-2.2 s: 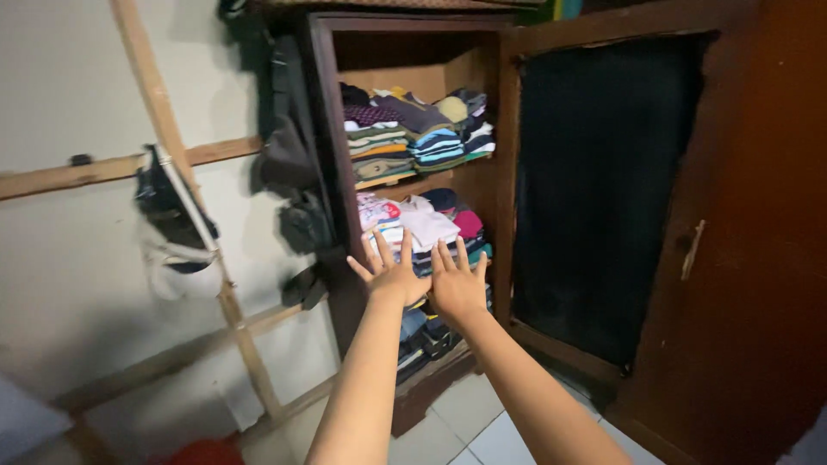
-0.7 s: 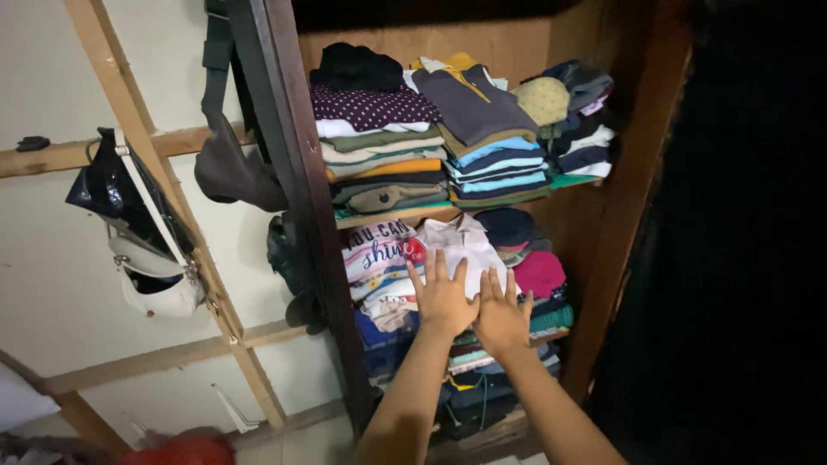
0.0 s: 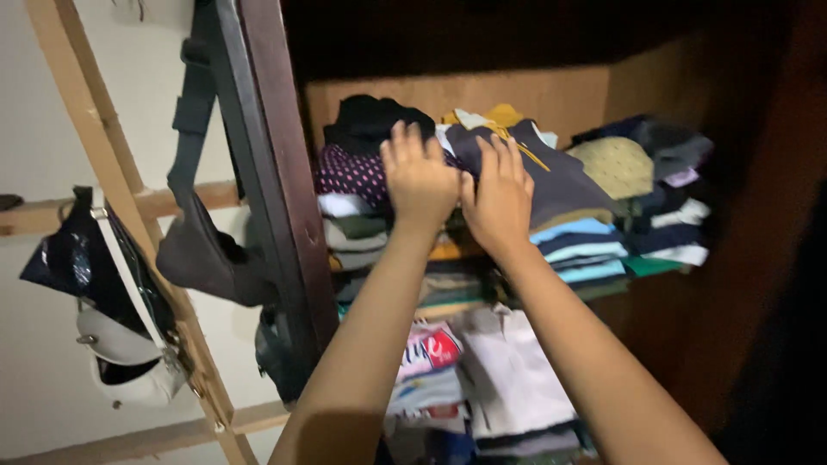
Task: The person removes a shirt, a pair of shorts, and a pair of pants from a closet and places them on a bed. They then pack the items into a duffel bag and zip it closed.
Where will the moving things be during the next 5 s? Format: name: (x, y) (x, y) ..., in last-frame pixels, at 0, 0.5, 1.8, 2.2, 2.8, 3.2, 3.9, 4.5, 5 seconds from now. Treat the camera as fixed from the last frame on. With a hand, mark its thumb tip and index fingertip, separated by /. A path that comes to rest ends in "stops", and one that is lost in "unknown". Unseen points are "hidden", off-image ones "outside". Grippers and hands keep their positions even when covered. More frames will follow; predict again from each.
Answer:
black garment: (372, 121) (386, 131) (414, 126) (418, 160) (358, 197) (350, 204) (191, 259) outside outside
left hand: (457, 168)/(430, 140) (409, 167)/(389, 171) (397, 177)/(383, 179) (394, 188)/(385, 164) (395, 227)/(368, 190) (405, 221)/(365, 180) (264, 288)/(201, 264) outside unknown
right hand: (465, 177)/(484, 138) (408, 167)/(422, 120) (439, 139)/(448, 117) (453, 136)/(437, 134) (394, 180)/(374, 180) (403, 160)/(364, 182) (235, 238)/(215, 226) outside unknown

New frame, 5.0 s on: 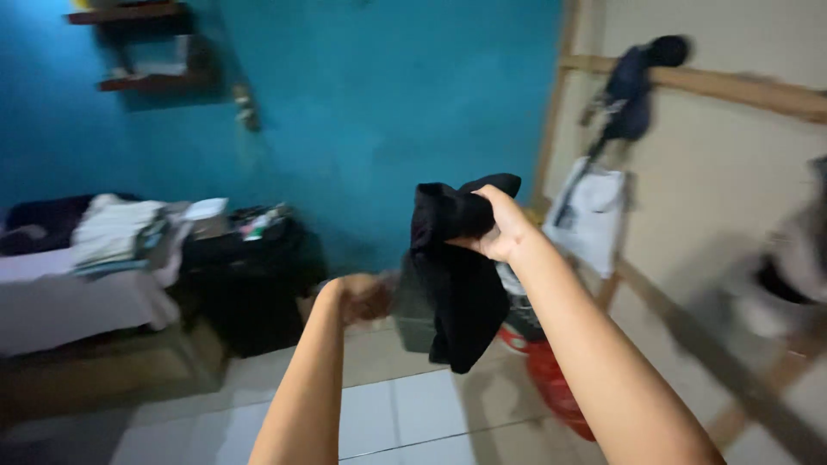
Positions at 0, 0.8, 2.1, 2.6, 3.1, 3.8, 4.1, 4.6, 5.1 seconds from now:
black garment: (460, 265) (199, 234) outside outside (2, 173) outside outside outside outside
stack of folded light-colored clothes: (119, 232) (119, 232) (119, 232) (119, 232) (119, 232) (119, 232) (119, 232) (119, 232) outside
left hand: (389, 295)/(389, 311) (199, 198)/(210, 198) (22, 204)/(25, 202) outside (26, 178)/outside (17, 192)/(5, 178) (20, 197)/(10, 182) (25, 207)/(8, 195) (9, 198)/outside
right hand: (473, 192)/(456, 199) (227, 183)/(227, 205) (45, 185)/(48, 189) (28, 168)/(29, 179) (45, 188)/(72, 160) (12, 193)/(34, 175) (22, 202)/(49, 179) (24, 189)/(61, 173) (37, 194)/(69, 218)

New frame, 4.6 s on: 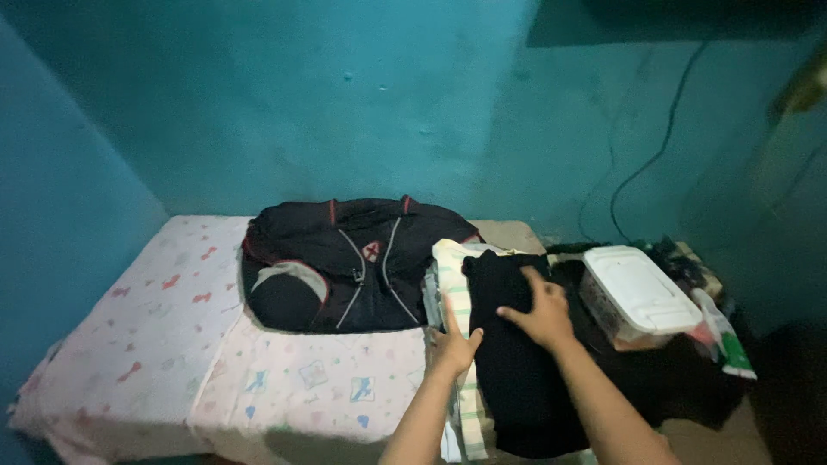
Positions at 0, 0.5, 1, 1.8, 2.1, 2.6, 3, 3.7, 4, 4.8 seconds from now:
black garment: (523, 355) (524, 366) (549, 338) (594, 340) (594, 340) (594, 340) (594, 340) hidden hidden hidden
stack of folded light-colored clothes: (459, 329) (454, 358) (478, 317) (550, 294) (550, 294) (550, 294) (550, 294) hidden hidden hidden
left hand: (482, 333)/(440, 296) (482, 332)/(427, 316) (489, 304)/(462, 287) (528, 297)/(481, 265) (552, 292)/(507, 257) (573, 313)/(570, 283) (721, 320)/(706, 282) outside unknown
right hand: (499, 314)/(529, 268) (523, 326)/(535, 348) (555, 300)/(563, 317) (524, 315)/(542, 277) (552, 303)/(582, 270) (594, 320)/(592, 293) (721, 337)/(735, 289) outside unknown

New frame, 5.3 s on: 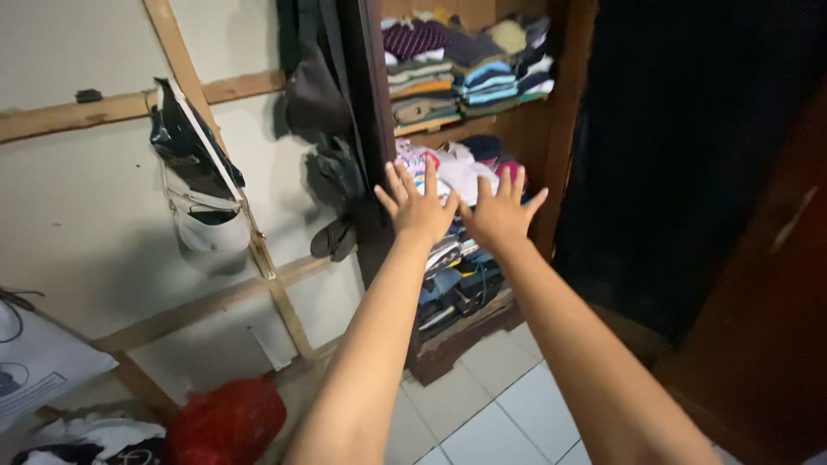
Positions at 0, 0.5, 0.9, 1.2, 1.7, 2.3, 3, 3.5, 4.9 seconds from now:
pink polka-dot and white garment bundle: (413, 40) (413, 40) (413, 40) (413, 40) (393, 48) (399, 57) (408, 83) (425, 111) (160, 233)
left hand: (458, 195)/(428, 157) (448, 130)/(432, 103) (424, 100)/(413, 81) (411, 92)/(402, 78) (411, 89)/(396, 82) (350, 48)/(360, 56) (381, 81)/(378, 83) (387, 89)/(394, 94) (64, 236)/(51, 231)
right hand: (458, 199)/(485, 176) (448, 133)/(465, 104) (429, 97)/(432, 57) (407, 74)/(399, 39) (399, 72)/(390, 47) (431, 71)/(425, 61) (424, 74)/(440, 60) (454, 98)/(446, 100) (154, 182)/(153, 188)

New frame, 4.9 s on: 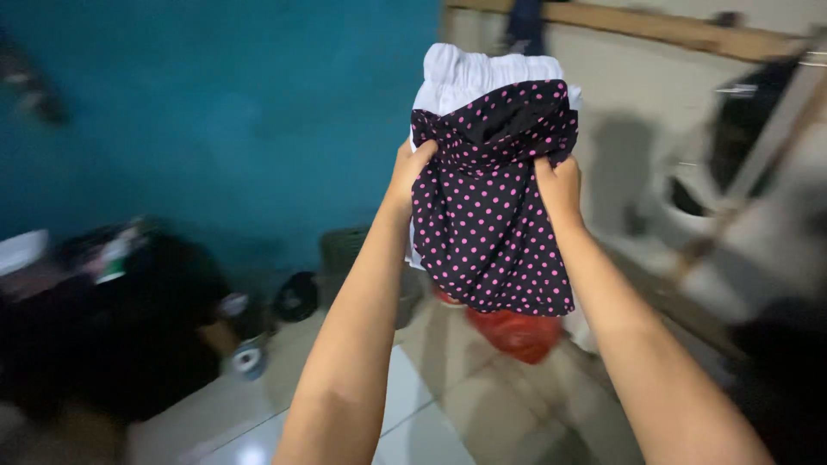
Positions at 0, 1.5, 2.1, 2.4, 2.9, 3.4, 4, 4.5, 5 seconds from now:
pink polka-dot and white garment bundle: (494, 187) (50, 248) outside outside outside outside outside outside outside
left hand: (434, 145)/(441, 139) outside outside outside outside outside outside outside outside
right hand: (538, 152)/(542, 157) (51, 194)/(82, 202) outside outside outside outside outside outside outside

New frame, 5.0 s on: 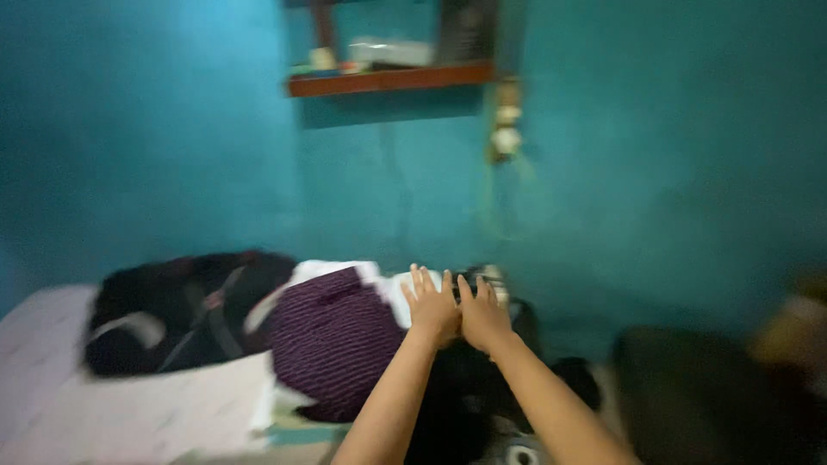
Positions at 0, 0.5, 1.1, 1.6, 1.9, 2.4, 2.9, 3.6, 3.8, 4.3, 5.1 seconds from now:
left hand: (463, 302)/(443, 272) outside unknown
right hand: (460, 306)/(461, 276) outside unknown

